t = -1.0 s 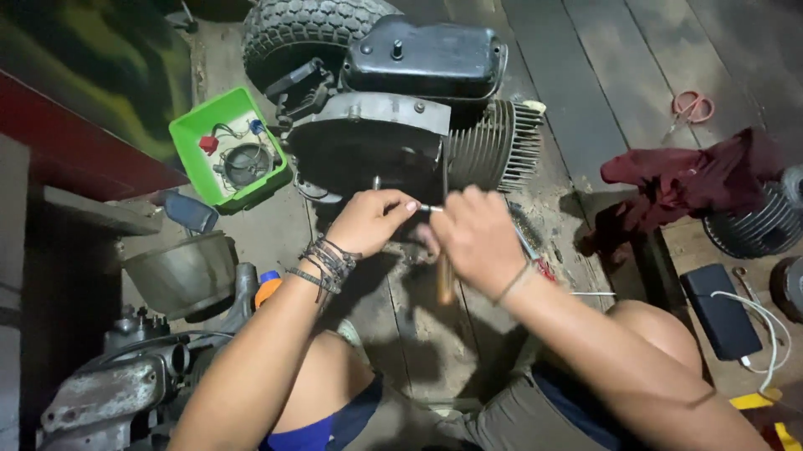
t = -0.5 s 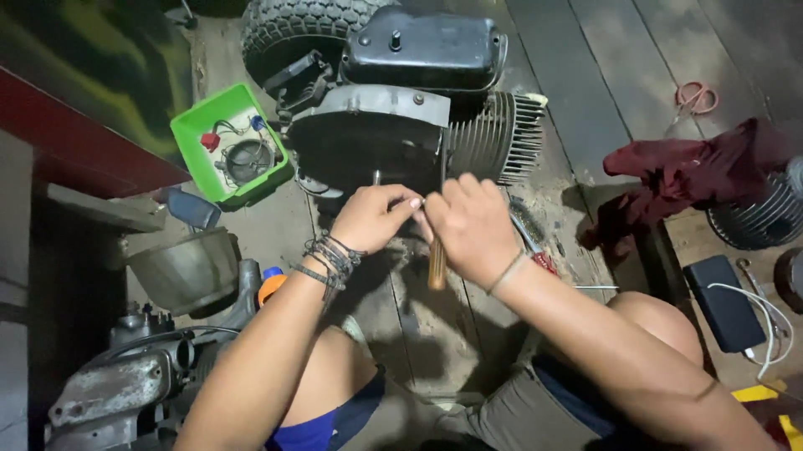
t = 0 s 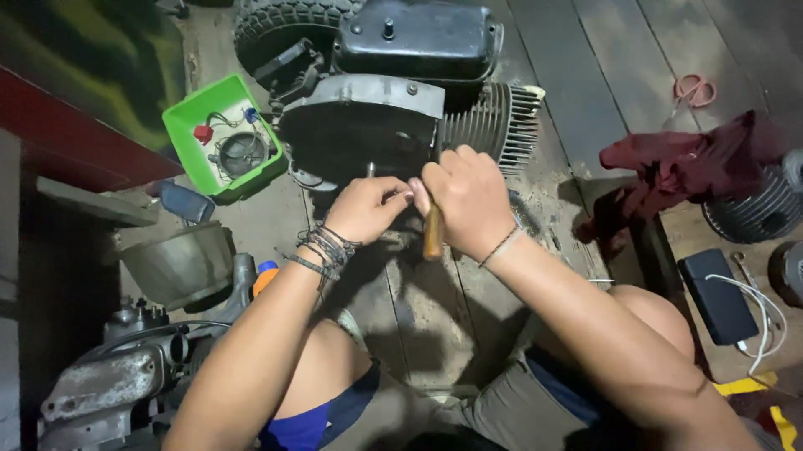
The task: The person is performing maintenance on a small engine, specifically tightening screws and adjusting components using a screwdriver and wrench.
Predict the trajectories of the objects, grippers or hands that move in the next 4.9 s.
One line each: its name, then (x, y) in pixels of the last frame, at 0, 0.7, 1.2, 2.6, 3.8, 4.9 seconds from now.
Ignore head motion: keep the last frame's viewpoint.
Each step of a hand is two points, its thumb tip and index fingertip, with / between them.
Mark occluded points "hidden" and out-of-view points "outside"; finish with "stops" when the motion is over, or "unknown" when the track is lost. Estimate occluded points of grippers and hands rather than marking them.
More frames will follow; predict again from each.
long metal tool with orange-brown handle: (435, 194) (442, 193) (446, 174) (439, 190) (437, 218) (445, 211)
right hand: (415, 187)/(437, 190) (420, 181)/(440, 192) (423, 160)/(443, 173) (415, 178)/(434, 187) (423, 235)/(436, 239) (434, 221)/(447, 220)

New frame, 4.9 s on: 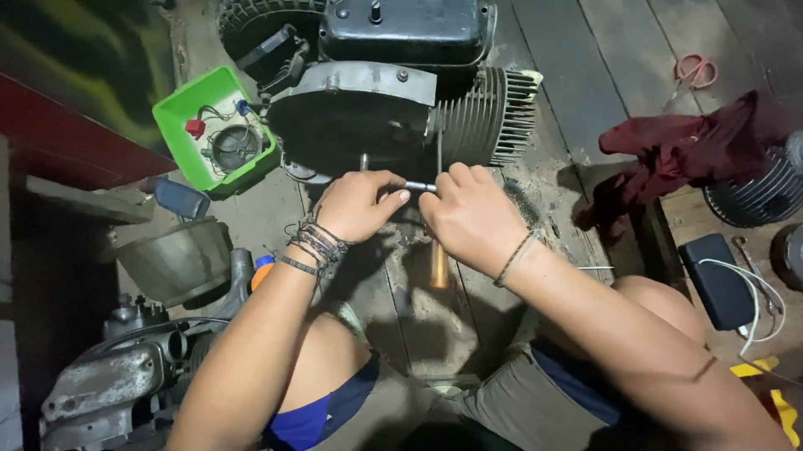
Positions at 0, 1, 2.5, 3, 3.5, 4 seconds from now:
long metal tool with orange-brown handle: (439, 200) (438, 214) (434, 216) (447, 229) (445, 232) (437, 223)
right hand: (428, 211)/(442, 210) (426, 234)/(440, 230) (429, 229)/(438, 230) (435, 250)/(449, 238) (426, 254)/(444, 239) (418, 247)/(437, 233)

